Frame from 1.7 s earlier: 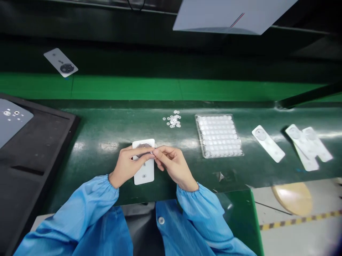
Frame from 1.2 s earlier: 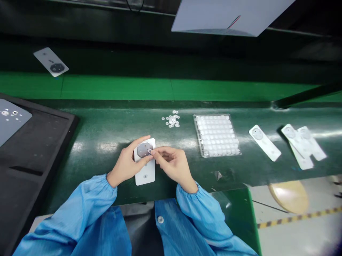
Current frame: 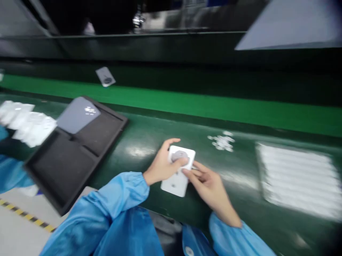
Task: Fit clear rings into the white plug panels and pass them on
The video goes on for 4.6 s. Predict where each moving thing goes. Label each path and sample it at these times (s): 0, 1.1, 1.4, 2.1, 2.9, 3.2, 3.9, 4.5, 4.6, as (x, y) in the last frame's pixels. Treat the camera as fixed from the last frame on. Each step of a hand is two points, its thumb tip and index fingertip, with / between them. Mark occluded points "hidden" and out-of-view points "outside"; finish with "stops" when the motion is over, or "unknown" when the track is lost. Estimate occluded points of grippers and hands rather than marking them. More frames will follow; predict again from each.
white plug panel: (178, 171) (205, 101) stops
white plug panel: (78, 115) (171, 165) (175, 175) (171, 169) (172, 170) (173, 169) (172, 169) (181, 167) (182, 169)
small clear ring: hidden hidden hidden hidden hidden hidden (236, 145) (190, 166) (191, 168)
left hand: (188, 161)/(177, 139) (179, 177)/(175, 152) (188, 168)/(186, 163) (182, 161)/(181, 155) (184, 160)/(179, 156) (187, 159)/(180, 154) (180, 159)/(174, 142) (190, 170)/(194, 165) (191, 172)/(195, 168)
right hand: (183, 169)/(180, 159) (187, 163)/(176, 163) (190, 167)/(181, 167) (187, 162)/(182, 156) outside outside/(317, 245) (242, 142)/(235, 150) (194, 166)/(190, 171) (193, 169)/(191, 170)

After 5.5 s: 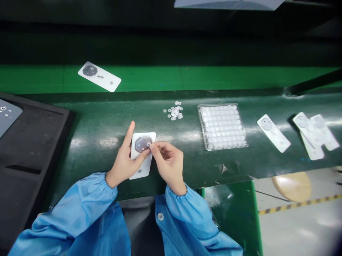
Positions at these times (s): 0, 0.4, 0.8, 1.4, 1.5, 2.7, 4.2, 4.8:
white plug panel: (142, 156) (143, 156) (138, 155) (134, 73) stops
white plug panel: (7, 115) (7, 115) (7, 115) outside outside (142, 165) stops
left hand: (149, 152)/(132, 123) (149, 152)/(139, 129) (144, 143)/(143, 144) outside outside (146, 151)/(146, 151) (146, 154)/(145, 155) (146, 153)/(143, 153)
right hand: (151, 145)/(150, 147) (149, 145)/(152, 152) (149, 152)/(146, 153) (149, 83)/(149, 82) (145, 99)/(146, 93) (147, 165)/(143, 170) (152, 153)/(145, 151) (171, 151)/(169, 154)

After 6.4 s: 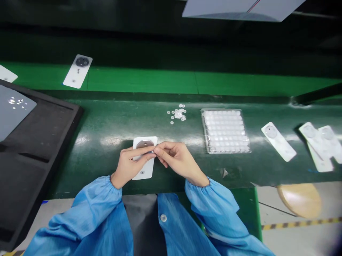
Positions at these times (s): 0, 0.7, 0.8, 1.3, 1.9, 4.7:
white plug panel: (144, 158) (142, 159) (141, 159) (141, 159) (133, 166) (71, 57)
white plug panel: (13, 110) (13, 110) (13, 110) (13, 110) (13, 110) (128, 157)
small clear ring: (154, 151) (149, 148) (149, 148) (147, 147) hidden hidden
left hand: (154, 155)/(154, 146) (150, 155)/(131, 127) (150, 155)/(129, 127) (149, 155)/(129, 127) (148, 151)/(143, 136) (138, 144)/(137, 139)
right hand: (153, 151)/(154, 156) (150, 149)/(150, 153) (149, 149)/(150, 153) (148, 148)/(150, 153) (150, 159)/(146, 152) unknown

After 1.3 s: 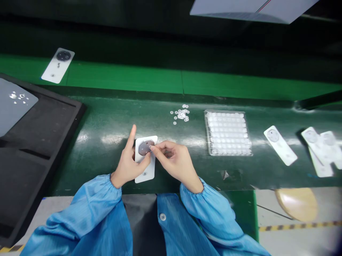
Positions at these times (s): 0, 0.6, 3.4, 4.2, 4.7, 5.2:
white plug panel: (146, 159) (138, 166) (27, 50) stops
white plug panel: (14, 105) (14, 105) (131, 156) (133, 150) (132, 151) (134, 153)
left hand: (151, 155)/(132, 126) (151, 150)/(146, 136) (141, 143)/(140, 138) (137, 136)/(136, 137) (139, 138)/(138, 137) (137, 137)/(139, 140)
right hand: (151, 148)/(153, 153) (153, 159)/(148, 151) unknown

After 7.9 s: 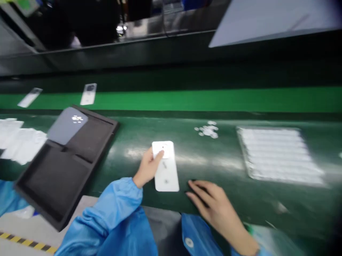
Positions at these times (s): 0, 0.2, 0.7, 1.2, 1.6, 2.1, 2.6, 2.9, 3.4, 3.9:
white plug panel: (165, 166) (172, 164) (181, 162) (185, 163) (185, 166) (185, 167) (183, 166) (179, 165) (173, 167) (160, 112)
small clear ring: hidden hidden (191, 206) (199, 199) (187, 175) (187, 172) (183, 165) (180, 164) hidden hidden
left hand: (166, 151)/(165, 151) (167, 150)/(154, 136) (171, 155)/(167, 142) (174, 160)/(177, 157) (185, 177)/(189, 172) (185, 178)/(189, 167) (184, 176)/(169, 142) (181, 172)/(163, 140) (179, 163)/(175, 164) (102, 132)/(94, 119)
right hand: (190, 193)/(187, 182) (188, 215)/(185, 202) (194, 210)/(187, 198) (198, 195)/(196, 198) (190, 174)/(187, 181) (188, 173)/(186, 175) (186, 167)/(183, 170) (182, 165)/(185, 173) (183, 172)/(177, 176) (168, 117)/(169, 123)

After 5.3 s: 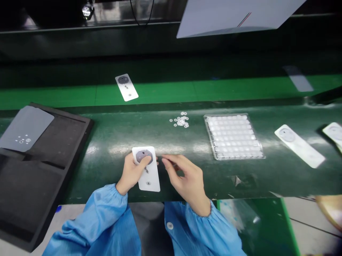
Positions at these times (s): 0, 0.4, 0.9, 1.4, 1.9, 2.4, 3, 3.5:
small clear ring: hidden hidden hidden hidden hidden (186, 123) (158, 160) (158, 161)
left hand: (152, 156)/(151, 158) (155, 160)/(154, 159) (152, 161)/(155, 159) (151, 159)/(152, 161) (153, 156)/(155, 155) (152, 155)/(153, 153) (159, 164)/(159, 156) (161, 169)/(157, 151)
right hand: (163, 162)/(157, 157) (162, 163)/(149, 156) (158, 161)/(152, 159) (166, 158)/(164, 161) (268, 204)/(270, 208) (185, 120)/(185, 126) (159, 159)/(159, 165) (158, 162)/(159, 165)

